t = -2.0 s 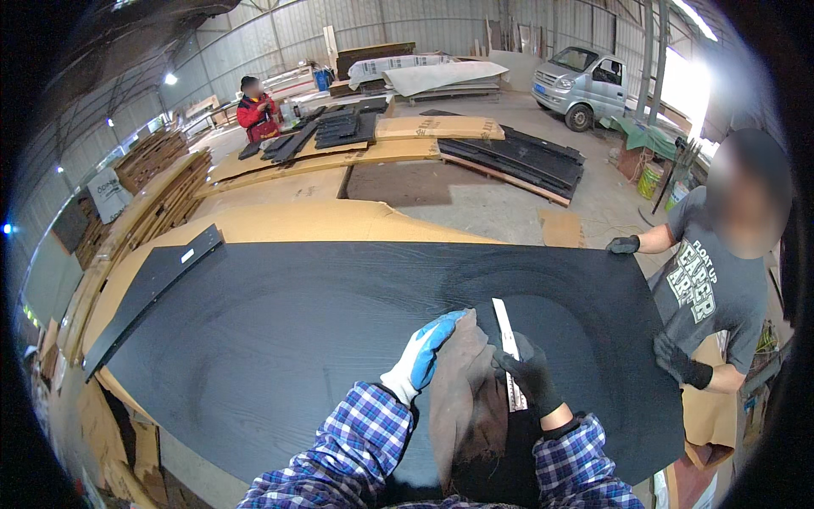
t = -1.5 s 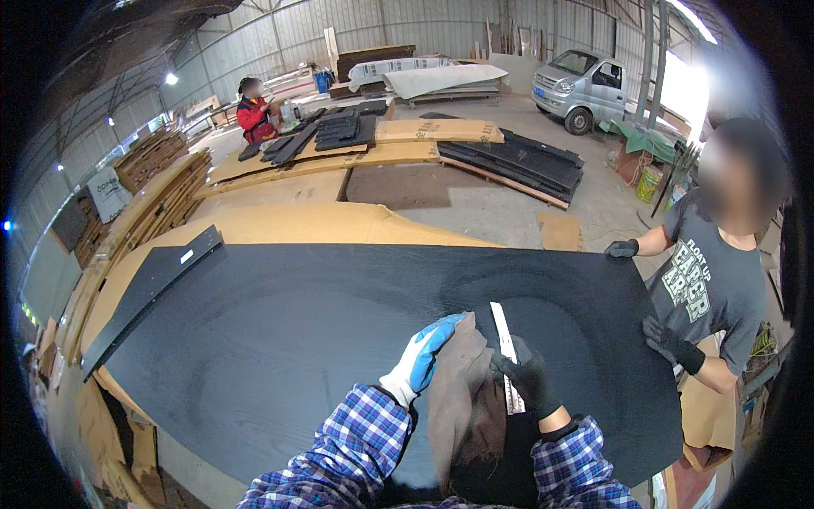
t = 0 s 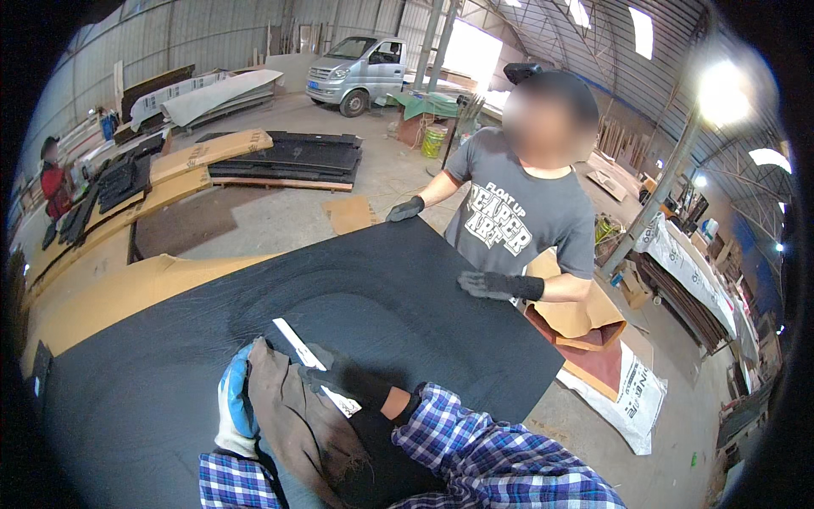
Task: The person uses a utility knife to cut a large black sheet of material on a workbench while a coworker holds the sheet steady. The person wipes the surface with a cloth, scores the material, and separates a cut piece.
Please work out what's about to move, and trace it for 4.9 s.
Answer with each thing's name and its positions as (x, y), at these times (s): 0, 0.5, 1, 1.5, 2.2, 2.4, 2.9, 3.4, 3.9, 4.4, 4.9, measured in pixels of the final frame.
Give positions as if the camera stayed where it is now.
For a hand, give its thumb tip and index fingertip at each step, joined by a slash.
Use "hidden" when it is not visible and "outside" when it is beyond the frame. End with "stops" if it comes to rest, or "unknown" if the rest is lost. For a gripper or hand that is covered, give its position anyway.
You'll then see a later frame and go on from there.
utility knife: (314, 366) (314, 368) (314, 367) (313, 367) (314, 366) (317, 360) (321, 360) (323, 359) (313, 364) (233, 232) (124, 477)
gray-brown cloth: (300, 417) (300, 418) (299, 418) (302, 419) (300, 421) (298, 412) (305, 414) (302, 414) (293, 414) (306, 413) (278, 360)
left hand: (246, 361)/(259, 348) (247, 362)/(259, 350) (244, 360)/(258, 348) (254, 368)/(263, 357) (242, 365)/(246, 358) (244, 367)/(229, 355) (251, 364)/(236, 352) (250, 366)/(240, 355) (238, 364)/(232, 355) (247, 362)/(240, 352) (255, 359)/(244, 346)
right hand: (303, 376)/(297, 358) (304, 379)/(297, 354) (302, 375)/(297, 356) (301, 375)/(297, 356) (301, 373)/(298, 355) (310, 371)/(306, 352) (317, 370)/(314, 358) (315, 371)/(313, 356) (304, 372)/(300, 351) (217, 234)/(220, 233) (144, 459)/(109, 433)

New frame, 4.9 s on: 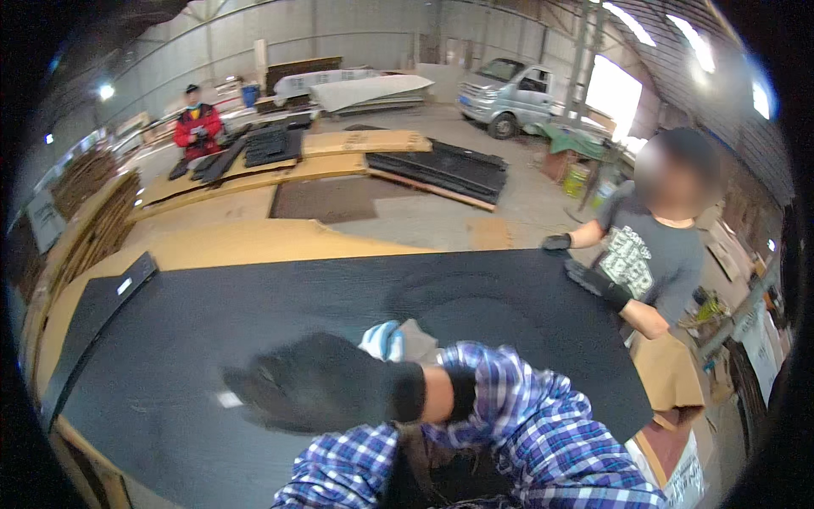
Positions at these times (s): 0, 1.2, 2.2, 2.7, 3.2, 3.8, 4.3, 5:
utility knife: (233, 400) (483, 360) (480, 361) (491, 360) (484, 362) (481, 362) (484, 363) (551, 344)
gray-brown cloth: (420, 344) (404, 402) (403, 402) (420, 401) (412, 405) (405, 401) (404, 402) (490, 367)
left hand: (399, 336)/(390, 321) (383, 337)/(375, 329) (381, 337)/(374, 329) (397, 338)/(388, 327) (386, 339)/(380, 328) (382, 336)/(375, 329) (380, 336)/(373, 329) (291, 299)/(265, 273)
right hand: (270, 390)/(241, 354) (486, 358)/(471, 358) (489, 369)/(474, 357) (490, 357)/(481, 361) (495, 368)/(479, 358) (487, 367)/(471, 357) (489, 366)/(474, 351) (539, 336)/(537, 335)

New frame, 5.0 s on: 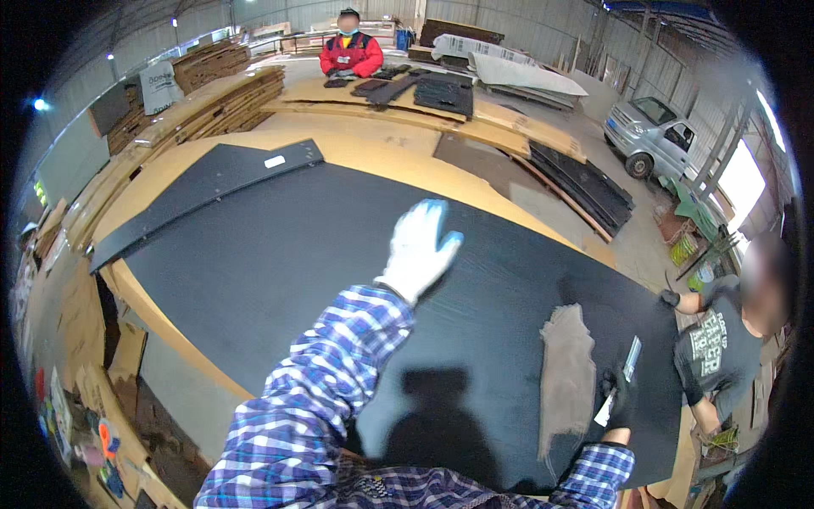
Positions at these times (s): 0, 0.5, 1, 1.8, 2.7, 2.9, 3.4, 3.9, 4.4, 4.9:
utility knife: (621, 379) (617, 368) (614, 365) (590, 353) (643, 449) (617, 421) (554, 394) (558, 393) (555, 383) (563, 399)
gray-brown cloth: (566, 375) (599, 366) (594, 372) (566, 373) (617, 441) (605, 411) stops
narrow black panel with white label: (203, 193) (243, 200) (291, 209) (429, 353) (443, 389) (443, 389) (397, 351) (416, 336) (447, 351) (400, 354)
right hand: (616, 367)/(614, 366) (607, 370)/(616, 372) (604, 370)/(612, 369) (581, 359)/(585, 351) (625, 452)/(640, 435) (610, 425)/(616, 411) (548, 391)/(556, 378) (554, 392)/(563, 376) (551, 384)/(555, 370) (562, 399)/(560, 382)

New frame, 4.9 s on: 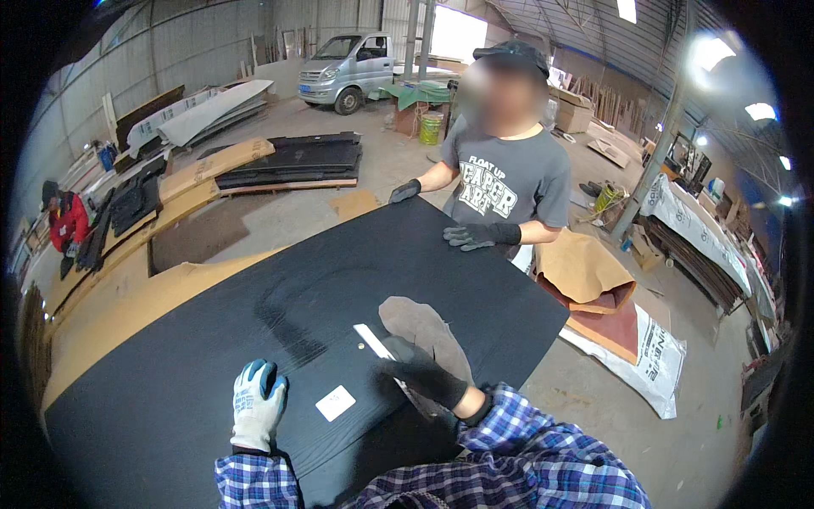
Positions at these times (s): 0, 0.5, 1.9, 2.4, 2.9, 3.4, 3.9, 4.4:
utility knife: (392, 365) (409, 398) outside hidden hidden hidden hidden hidden
narrow black panel with white label: (248, 458) (241, 472) outside stops
left hand: (283, 385)/(269, 369) (283, 381)/(268, 365) outside/(183, 503) unknown
right hand: (388, 368)/(375, 355) (418, 408)/(409, 394) outside unknown

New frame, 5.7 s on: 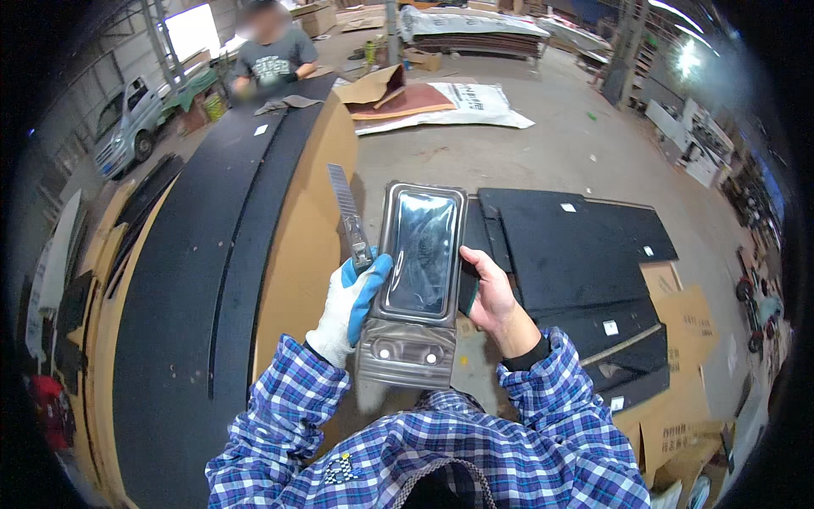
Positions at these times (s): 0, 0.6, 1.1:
utility knife: (354, 232) (290, 145) (190, 140)
waterproof phone pouch: (415, 282) (390, 37) (207, 69)
dark smartphone: (468, 288) (394, 157) (246, 126)
left hand: (387, 262)/(388, 265) (322, 156)/(325, 160) (209, 139)/(212, 141)
right hand: (466, 248)/(441, 251) (384, 137)/(359, 146) (237, 120)/(227, 128)

